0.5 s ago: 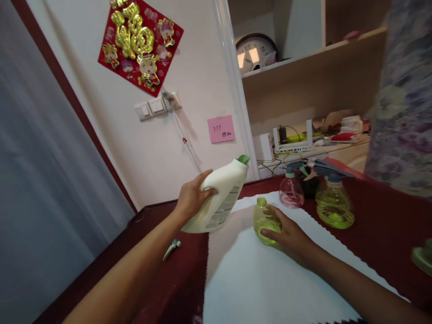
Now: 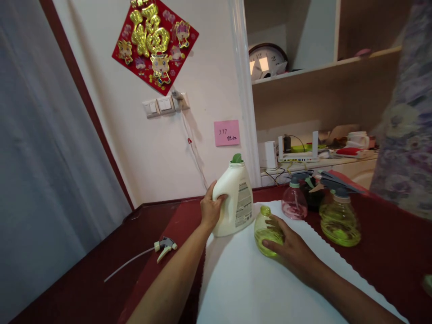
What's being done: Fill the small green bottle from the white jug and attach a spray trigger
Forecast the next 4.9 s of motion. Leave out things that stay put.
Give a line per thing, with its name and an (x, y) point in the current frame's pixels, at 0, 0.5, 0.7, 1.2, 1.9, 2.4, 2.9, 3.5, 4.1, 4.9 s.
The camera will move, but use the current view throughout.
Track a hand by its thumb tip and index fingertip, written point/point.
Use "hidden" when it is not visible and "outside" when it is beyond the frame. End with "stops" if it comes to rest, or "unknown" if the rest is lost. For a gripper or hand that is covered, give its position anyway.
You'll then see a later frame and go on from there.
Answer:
grey and pale green spray trigger: (165, 246) (165, 246) (165, 246) (166, 248) (174, 204) (235, 144) (250, 158) (261, 200) (260, 202) (264, 200)
left hand: (223, 194)/(214, 181) (222, 205)/(216, 191) (211, 205)/(205, 189) (165, 241)/(164, 234) (172, 207)/(174, 197) (243, 153)/(237, 148) (256, 163)/(249, 157) (265, 201)/(257, 192) (265, 202)/(257, 197) (266, 205)/(262, 200)
right hand: (262, 238)/(266, 216) (263, 236)/(267, 216) (264, 235)/(266, 217) (265, 236)/(267, 218) (262, 235)/(264, 215) (262, 236)/(263, 214) (262, 235)/(262, 212) (261, 235)/(261, 211) (262, 235)/(261, 212) (276, 213)/(279, 188)

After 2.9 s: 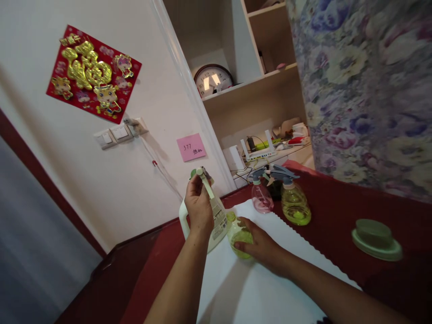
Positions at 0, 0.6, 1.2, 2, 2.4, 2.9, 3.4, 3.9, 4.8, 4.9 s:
grey and pale green spray trigger: (202, 176) (228, 209) (227, 212) (228, 210) (226, 207) (224, 205) stops
left hand: (209, 179)/(203, 174) (230, 210)/(224, 202) (230, 211)/(225, 207) (231, 213)/(229, 209) (239, 218)/(233, 209) (242, 219)/(232, 210) (243, 220)/(232, 210) (241, 214)/(231, 213) (236, 214)/(238, 211) (237, 213)/(238, 210)
right hand: (236, 244)/(234, 219) (235, 244)/(233, 219) (235, 244)/(233, 220) (241, 218)/(242, 192) (230, 208)/(221, 206) (230, 207)/(226, 209) stops

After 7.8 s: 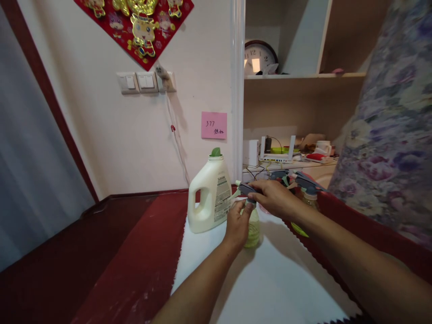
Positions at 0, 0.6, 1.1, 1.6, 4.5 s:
small green bottle: (252, 229) (251, 229) (251, 229) (250, 230) (279, 218)
grey and pale green spray trigger: (246, 189) (245, 189) (246, 188) (246, 190) (282, 185)
left hand: (252, 202)/(256, 203) (254, 201)/(255, 198) (253, 201)/(255, 199) (247, 199)/(254, 204) (270, 221)/(269, 218)
right hand: (247, 194)/(247, 195) (246, 195)/(246, 195) (247, 194)/(249, 195) (251, 209)/(257, 184) (284, 219)/(290, 204)

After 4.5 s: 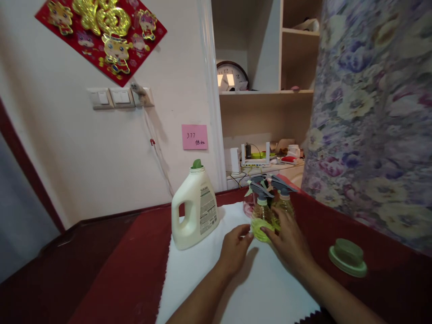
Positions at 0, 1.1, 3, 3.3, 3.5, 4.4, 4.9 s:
left hand: (252, 228)/(251, 224) outside/(185, 322) unknown
right hand: (266, 223)/(270, 208) (248, 257)/(251, 260) (238, 262)/(221, 241) (196, 274)/(171, 242) unknown

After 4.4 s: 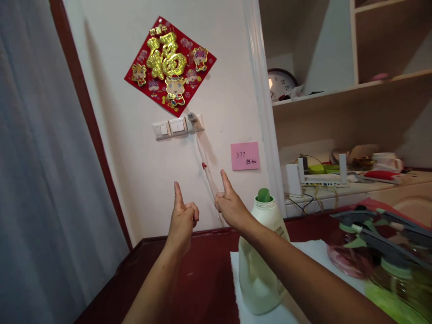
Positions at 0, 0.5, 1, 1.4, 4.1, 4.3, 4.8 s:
white jug with green spout: (264, 255) (264, 255) (264, 255) (267, 248) (256, 249) (256, 266) (263, 264)
left hand: (197, 210)/(176, 184) (200, 211)/(178, 187) (233, 244)/(221, 221) (261, 248)/(249, 238) (264, 246)/(249, 250) (285, 253)/(273, 256) (312, 260)/(298, 259)
right hand: (216, 202)/(223, 172) (219, 203)/(222, 173) (265, 286)/(245, 253) outside outside/(331, 322) outside/(328, 298) outside/(319, 286)

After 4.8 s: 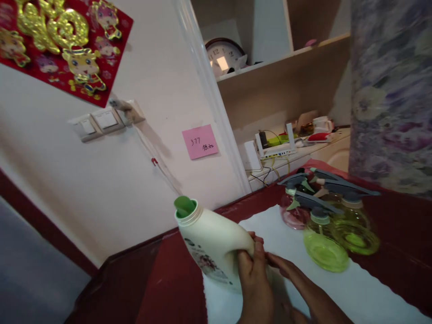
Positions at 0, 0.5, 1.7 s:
white jug with green spout: (221, 252) (210, 255) (217, 255)
left hand: (256, 238)/(251, 236) (240, 274)/(231, 251) (222, 283)/(213, 247)
right hand: (286, 300)/(267, 256) (289, 275)/(280, 243) (254, 258)/(248, 241)

